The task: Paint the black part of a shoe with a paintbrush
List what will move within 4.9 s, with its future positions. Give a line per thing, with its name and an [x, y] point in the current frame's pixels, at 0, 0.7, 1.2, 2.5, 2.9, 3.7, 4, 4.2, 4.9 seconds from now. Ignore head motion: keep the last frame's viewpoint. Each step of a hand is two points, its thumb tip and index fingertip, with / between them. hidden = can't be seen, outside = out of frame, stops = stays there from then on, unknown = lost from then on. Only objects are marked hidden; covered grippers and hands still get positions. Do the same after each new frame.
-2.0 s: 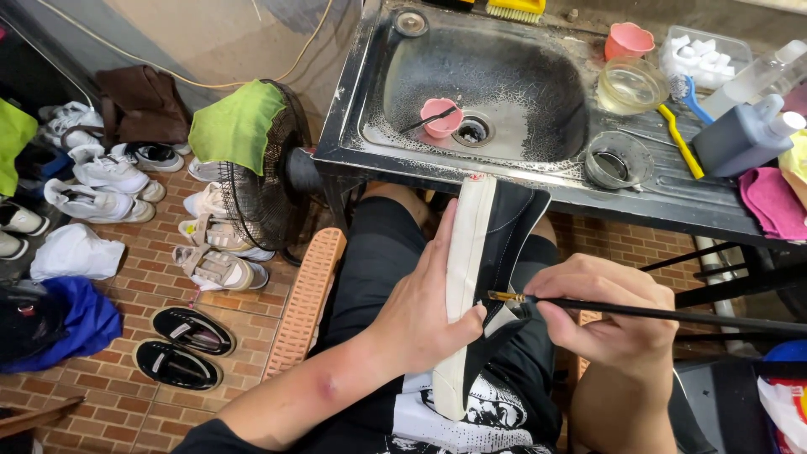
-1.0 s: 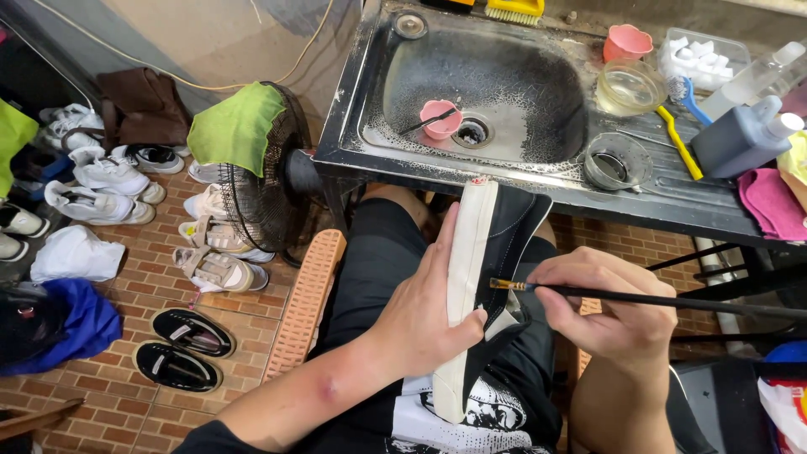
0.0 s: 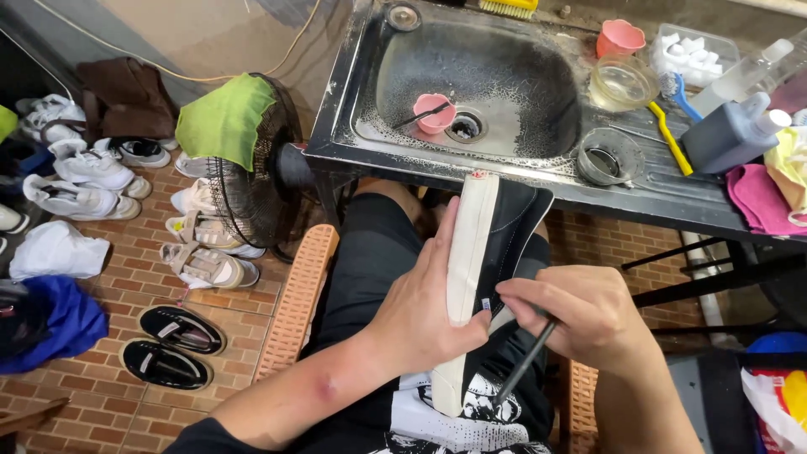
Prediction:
black slip-on shoe with white sole: [484, 285] [484, 287] [481, 288] [505, 294] [468, 296] [479, 298] [477, 301] [478, 301] [467, 300]
long black paintbrush: [535, 349] [522, 366] [764, 300] [613, 443] outside [690, 136] [680, 138] [690, 138] [652, 337]
left hand: [487, 316]/[452, 199] [492, 324]/[452, 202] [499, 324]/[449, 203] [522, 344]/[465, 211] [429, 250]/[462, 196] [462, 223]/[462, 188] [461, 223]/[458, 193] [462, 215]/[458, 195] [441, 209]/[440, 198]
right hand: [511, 298]/[506, 287] [501, 309]/[504, 301] [713, 254]/[666, 256] [708, 433]/[705, 443] outside [631, 151]/[635, 146] [628, 156]/[630, 151] [637, 154]/[640, 149] [550, 302]/[556, 287]

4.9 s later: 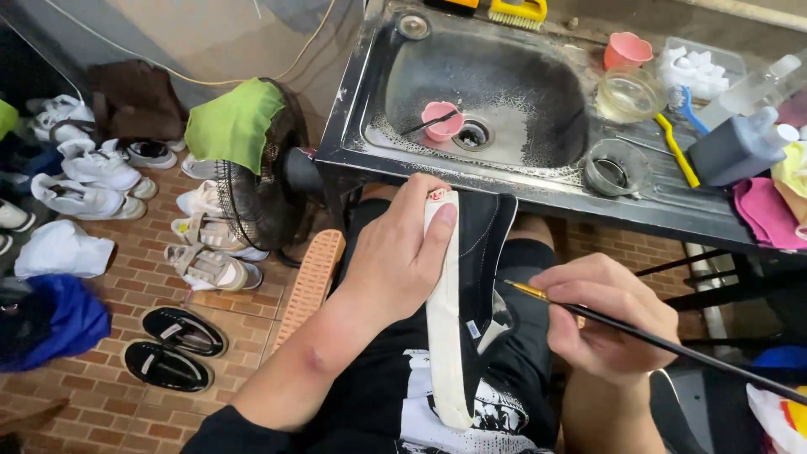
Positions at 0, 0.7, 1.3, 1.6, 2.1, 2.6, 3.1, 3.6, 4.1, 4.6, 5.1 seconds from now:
long black paintbrush: [656, 342] [628, 344] [632, 336] [638, 329] [638, 341] [631, 326] [644, 343] [633, 364] [630, 366] [629, 366] [656, 347]
right hand: [553, 306]/[559, 291] [516, 302]/[522, 289] [519, 309]/[521, 300] [532, 287]/[537, 279] [518, 293]/[518, 291] [506, 295]/[508, 287] [515, 289]/[519, 277] [508, 302]/[516, 286] [509, 305]/[514, 293] [497, 308]/[506, 296] [518, 284]/[522, 273]

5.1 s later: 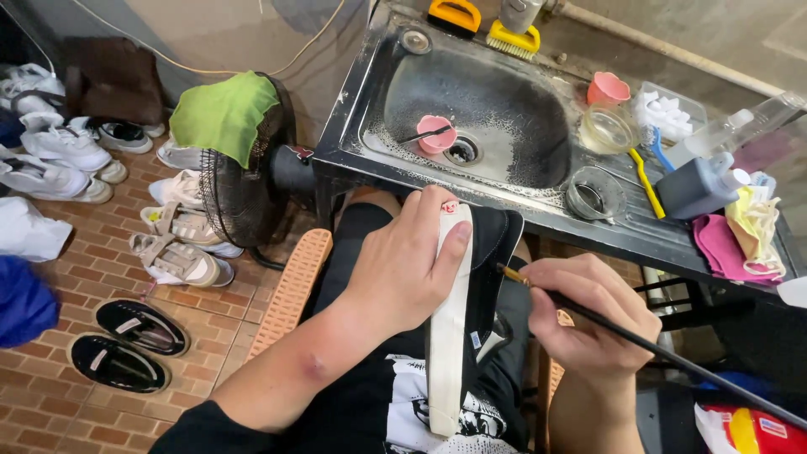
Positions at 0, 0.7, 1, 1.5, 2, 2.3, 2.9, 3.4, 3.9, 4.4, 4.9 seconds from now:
black slip-on shoe with white sole: [470, 309] [471, 311] [469, 310] [469, 306] [463, 304] [463, 303] [464, 306] [466, 309] [470, 323] [472, 281] [511, 310]
long black paintbrush: [656, 351] [656, 343] [639, 363] [641, 369] [562, 394] [514, 394] [513, 395] [577, 407] [657, 383] [610, 346] [610, 352]
left hand: [463, 226]/[451, 213] [464, 229]/[452, 217] [463, 228]/[451, 217] [459, 224]/[448, 213] [453, 219]/[441, 212] [454, 218]/[441, 210] [457, 222]/[443, 217] [456, 222]/[449, 212] [443, 220]/[475, 230] [341, 238]/[400, 195] [384, 299]/[439, 246]
right hand: [529, 288]/[532, 278] [528, 279]/[532, 274] [513, 314]/[513, 313] [510, 328]/[510, 329] [533, 356]/[518, 349] [490, 364]/[471, 348] [498, 376]/[469, 355] [548, 406]/[537, 385] [647, 351]/[644, 318] [606, 302]/[591, 283] [627, 319]/[570, 302]

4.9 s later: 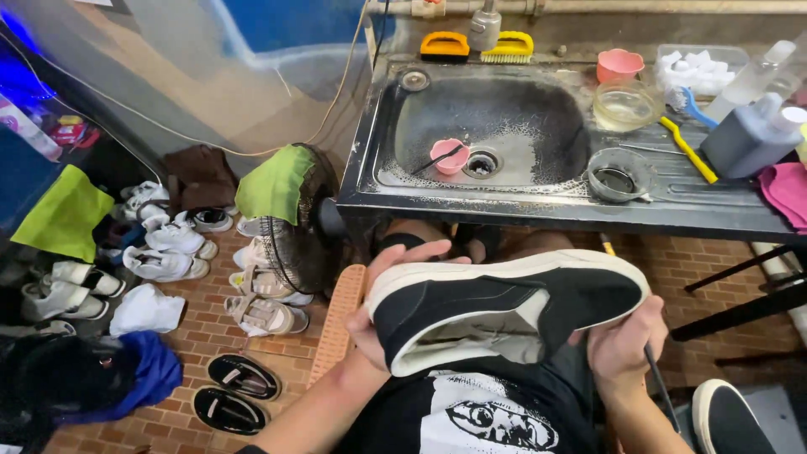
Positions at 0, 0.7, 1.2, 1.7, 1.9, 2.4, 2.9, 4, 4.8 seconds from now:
black slip-on shoe with white sole: [504, 309] [508, 332] [424, 351] [406, 305] [416, 298] [421, 299] [439, 287] [445, 279] [443, 280]
long black paintbrush: [643, 338] [640, 323] [562, 334] [738, 197] [695, 154] [675, 143] [718, 180] [572, 271] [567, 271]
left hand: [357, 314]/[400, 261] [372, 336]/[456, 298] [285, 365]/[375, 322] [358, 256]/[392, 260] [379, 255]/[407, 245] [385, 260]/[411, 242] [416, 238]/[435, 231] [436, 228]/[449, 224] [435, 227]/[449, 223]
right hand: [652, 300]/[592, 293] [638, 283]/[612, 288] [544, 293]/[525, 306] [669, 174]/[652, 173] [646, 161]/[646, 157] [631, 165]/[634, 162] [635, 158]/[632, 152] [478, 259]/[483, 258] [476, 254]/[481, 255]

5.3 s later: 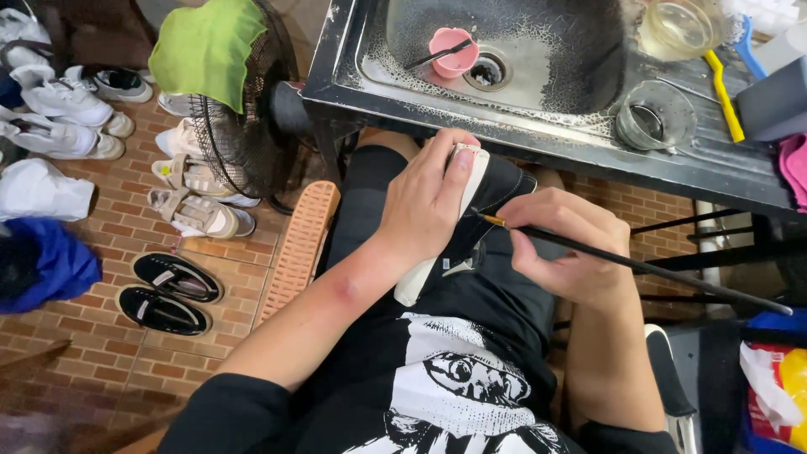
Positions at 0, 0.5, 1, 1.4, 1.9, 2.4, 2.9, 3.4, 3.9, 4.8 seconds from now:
black slip-on shoe with white sole: [463, 223] [461, 224] [462, 222] [462, 223] [462, 223] [461, 223] [460, 223] [460, 222] [441, 220] [390, 231]
long black paintbrush: [633, 262] [634, 262] [648, 242] [653, 232] [632, 249] [623, 257] [635, 254] [643, 273] [805, 169] [764, 97]
left hand: [466, 152]/[476, 146] [466, 154]/[478, 147] [467, 152]/[478, 146] [467, 152]/[478, 145] [465, 151]/[475, 145] [463, 149]/[475, 146] [463, 149]/[475, 145] [460, 146]/[472, 143] [417, 165]/[439, 142] [341, 216]/[335, 157]
right hand: [501, 222]/[503, 223] [504, 228]/[503, 229] [516, 201]/[522, 198] [526, 189]/[533, 187] [507, 209]/[514, 211] [496, 224]/[497, 223] [505, 220]/[507, 219] [510, 223]/[510, 219] [740, 131]/[743, 129] [692, 104]/[694, 102]

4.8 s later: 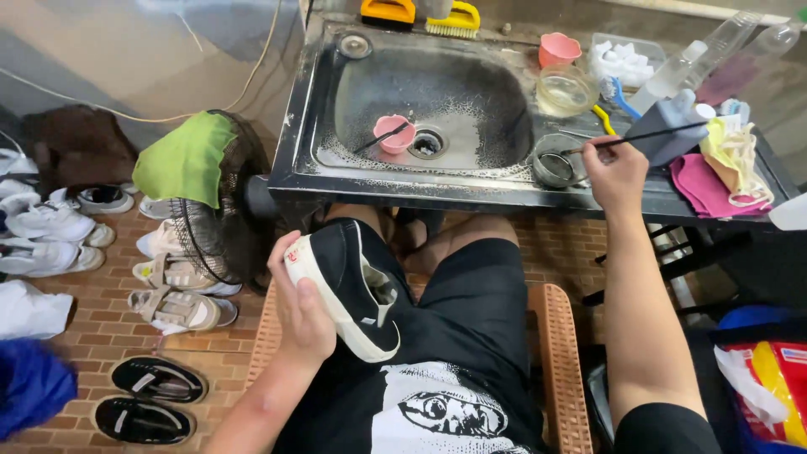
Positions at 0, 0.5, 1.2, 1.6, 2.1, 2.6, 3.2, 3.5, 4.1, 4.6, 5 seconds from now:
black slip-on shoe with white sole: [345, 288] [381, 277] [376, 280] [374, 282] [378, 283] stops
long black paintbrush: [633, 137] [572, 241] [493, 281] [485, 290] [492, 296] [506, 271] [528, 253] [531, 248] [537, 228] [604, 327] outside
left hand: [300, 280]/[292, 234] [354, 246]/[352, 207] [348, 252]/[345, 211] [347, 254]/[344, 213] [357, 257]/[350, 214] [359, 261]/[354, 216] [363, 265]/[355, 219] [364, 268]/[356, 220] stops
right hand: [585, 149]/[586, 148] [482, 213]/[485, 208] [410, 251]/[413, 251] [400, 267]/[400, 267] [411, 261]/[415, 260] [416, 253]/[418, 253] [430, 242]/[431, 245] [436, 241]/[438, 241] [445, 233]/[446, 235] [550, 300]/[564, 271] outside

